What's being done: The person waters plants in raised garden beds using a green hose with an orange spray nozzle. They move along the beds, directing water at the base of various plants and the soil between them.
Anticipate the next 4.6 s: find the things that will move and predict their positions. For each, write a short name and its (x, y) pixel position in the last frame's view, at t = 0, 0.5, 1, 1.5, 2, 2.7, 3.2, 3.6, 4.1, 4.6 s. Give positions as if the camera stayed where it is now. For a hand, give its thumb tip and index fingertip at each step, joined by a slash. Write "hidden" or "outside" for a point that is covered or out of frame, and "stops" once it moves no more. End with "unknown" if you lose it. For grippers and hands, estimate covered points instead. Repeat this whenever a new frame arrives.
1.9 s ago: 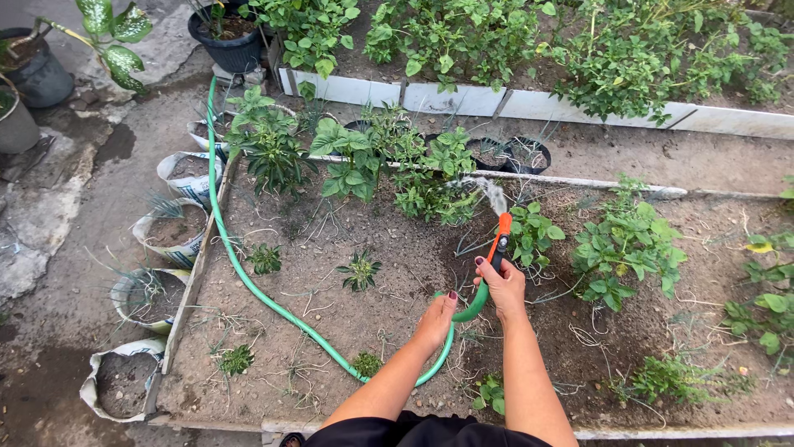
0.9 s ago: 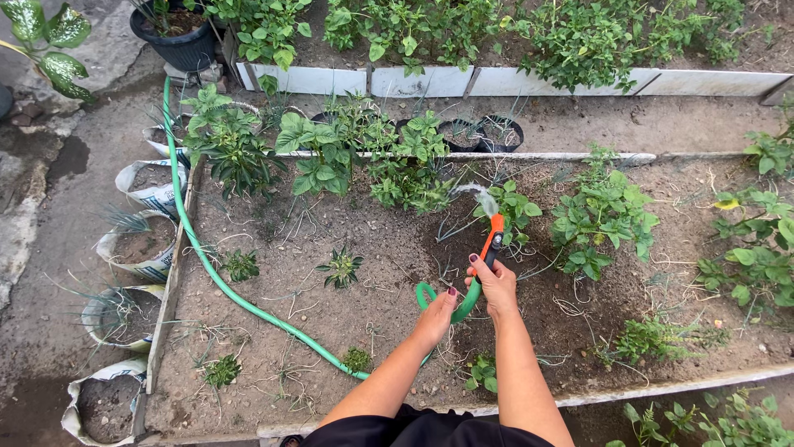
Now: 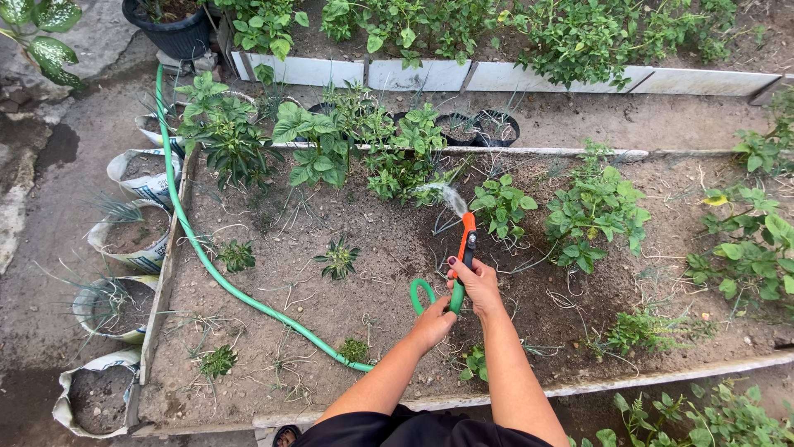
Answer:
green hose with orange spray nozzle: (466, 241) (469, 251) (453, 261) (457, 285) (451, 338) (478, 391) (508, 435) outside outside outside
left hand: (453, 315)/(454, 299) (452, 338)/(450, 318) (436, 361)/(434, 338) (397, 383)/(395, 364) (350, 407)/(353, 389) (326, 409)/(324, 392) (342, 428)/(333, 412) outside/(328, 445) outside outside
right hand: (453, 261)/(452, 263) (453, 269)/(453, 273) (438, 282)/(438, 286) (432, 305)/(433, 309) (413, 361)/(415, 362) (457, 400)/(448, 402) (499, 434)/(485, 434) outside outside outside

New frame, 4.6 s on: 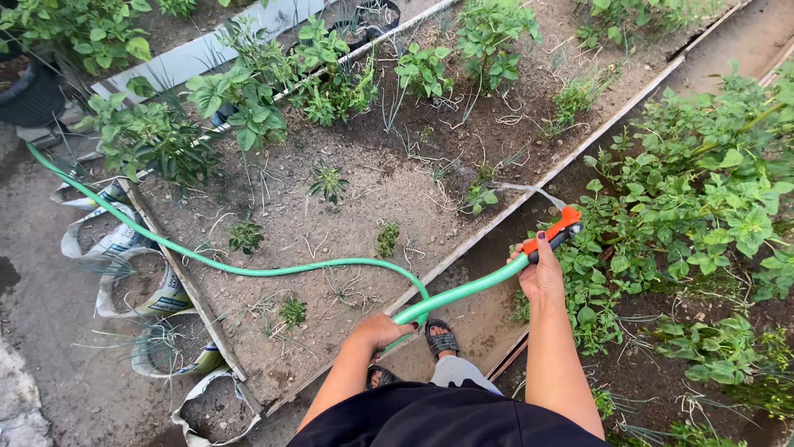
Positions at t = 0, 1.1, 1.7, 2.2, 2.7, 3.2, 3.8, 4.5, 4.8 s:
green hose with orange spray nozzle: (553, 235) (625, 193) (604, 99) (584, 23) (570, 3) outside outside outside outside
left hand: (416, 328)/(392, 337) (513, 250)/(496, 270) (530, 168)/(523, 190) (557, 87)/(549, 109) (572, 45)/(556, 55) (565, 47)/(542, 55) (571, 37)/(550, 43) (578, 22)/(557, 29) (583, 15)/(562, 21)
right hand: (543, 234)/(531, 243) (618, 192)/(599, 203) (601, 104)/(583, 114) (582, 30)/(571, 38) (566, 18)/(563, 22) (563, 9)/(556, 13) (565, 1)/(563, 5) outside/(569, 1) outside/(571, 1)

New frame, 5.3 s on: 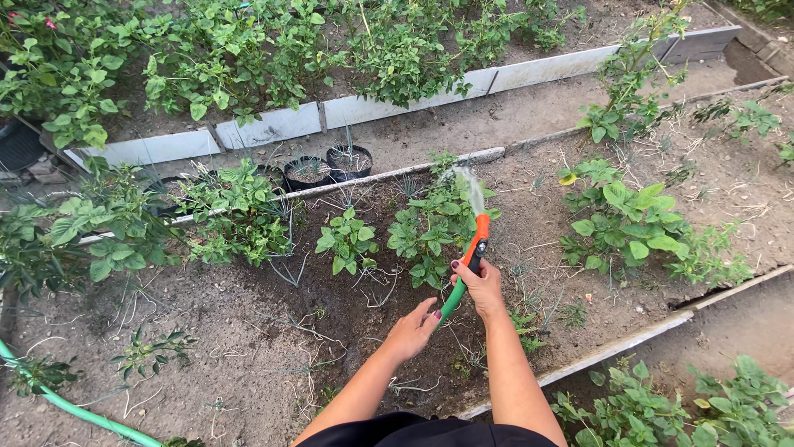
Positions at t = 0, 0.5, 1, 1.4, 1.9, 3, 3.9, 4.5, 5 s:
green hose with orange spray nozzle: (478, 245) (482, 257) (494, 271) (496, 274) (496, 277) (453, 273) (424, 256) (398, 259) (403, 259)
left hand: (439, 315)/(432, 296) (443, 322)/(436, 306) (449, 328)/(445, 312) (450, 330)/(444, 315) (454, 336)/(449, 321) (452, 318)/(442, 281) (425, 297)/(416, 266) (404, 299)/(393, 272) (408, 300)/(397, 272)
right hand: (456, 264)/(459, 263) (463, 275)/(465, 275) (475, 289)/(476, 290) (477, 292)/(478, 293) (478, 295)/(479, 297) (435, 300)/(440, 296) (412, 283)/(413, 282) (395, 286)/(393, 285) (398, 288)/(397, 285)

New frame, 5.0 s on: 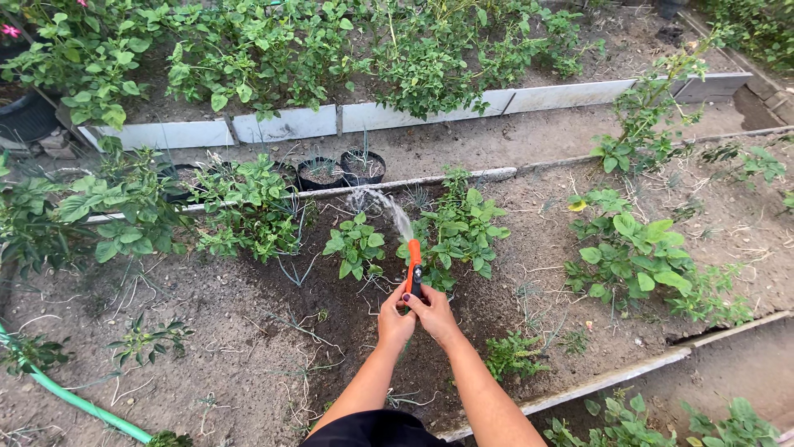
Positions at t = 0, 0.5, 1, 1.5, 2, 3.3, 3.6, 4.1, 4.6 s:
green hose with orange spray nozzle: (413, 268) (447, 279) (453, 291) (455, 302) (462, 314) (475, 323) (484, 319) (485, 361) (484, 396)
left hand: (415, 309)/(406, 281) (445, 323)/(440, 290) (450, 335)/(444, 302) (454, 347)/(448, 314) (459, 361)/(452, 329) (468, 372)/(447, 362) (472, 412)/(459, 397) outside/(423, 433) outside
right hand: (407, 297)/(405, 294) (437, 307)/(434, 304) (443, 319)/(440, 317) (446, 330)/(443, 328) (448, 336)/(448, 327) (460, 331)/(456, 344) (468, 331)/(464, 342) (459, 376)/(455, 379) (450, 418)/(447, 422)

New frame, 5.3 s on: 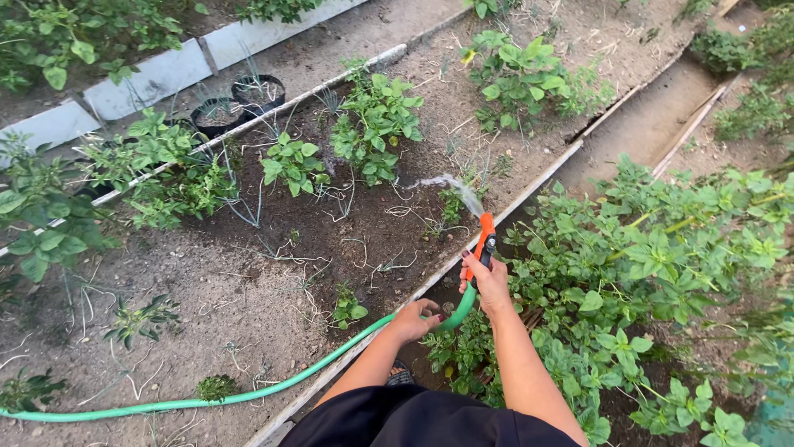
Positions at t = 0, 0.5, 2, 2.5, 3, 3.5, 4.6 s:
green hose with orange spray nozzle: (484, 245) (516, 262) (517, 275) (509, 268) (505, 248) (466, 215) (521, 228)
left hand: (440, 320)/(434, 308) (446, 314)/(442, 305) (494, 309)/(479, 297) (486, 301)/(472, 283) (451, 337)/(441, 325) (345, 336)/(345, 328) (404, 334)/(405, 322)
right hand: (466, 253)/(466, 264) (498, 267)/(495, 276) (492, 275)/(496, 287) (493, 279)/(484, 278) (494, 257)/(482, 259) (457, 232)/(446, 234) (512, 232)/(501, 242)

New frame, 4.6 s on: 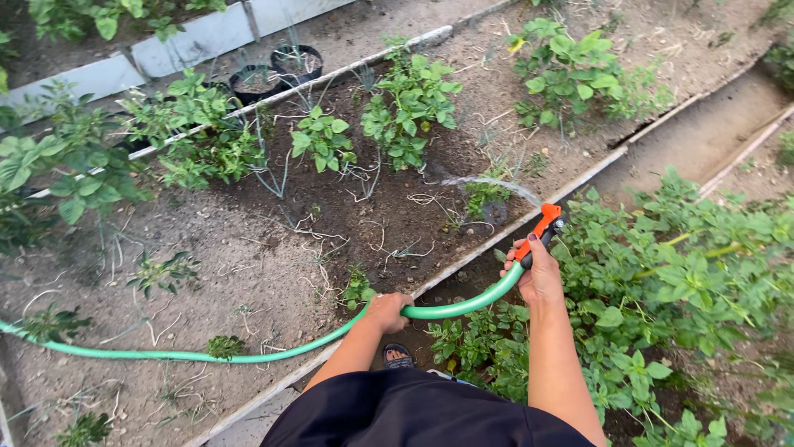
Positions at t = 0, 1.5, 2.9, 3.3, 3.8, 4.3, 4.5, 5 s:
green hose with orange spray nozzle: (541, 233) (494, 243) (319, 201) (296, 188) (254, 167) (226, 189) (227, 201) (253, 244)
left hand: (407, 324)/(410, 313) (408, 341)/(407, 327) (199, 327)/(194, 336) (193, 326)/(187, 333) (192, 324)/(186, 321) (165, 344)/(159, 339) (156, 352)/(149, 346) (147, 370)/(141, 365)
right hand: (532, 236)/(518, 244) (487, 246)/(478, 256) (283, 222)/(287, 226) (258, 211)/(264, 208) (216, 189)/(226, 186) (193, 210)/(202, 210) (193, 218)/(205, 223) (215, 257)/(228, 263)

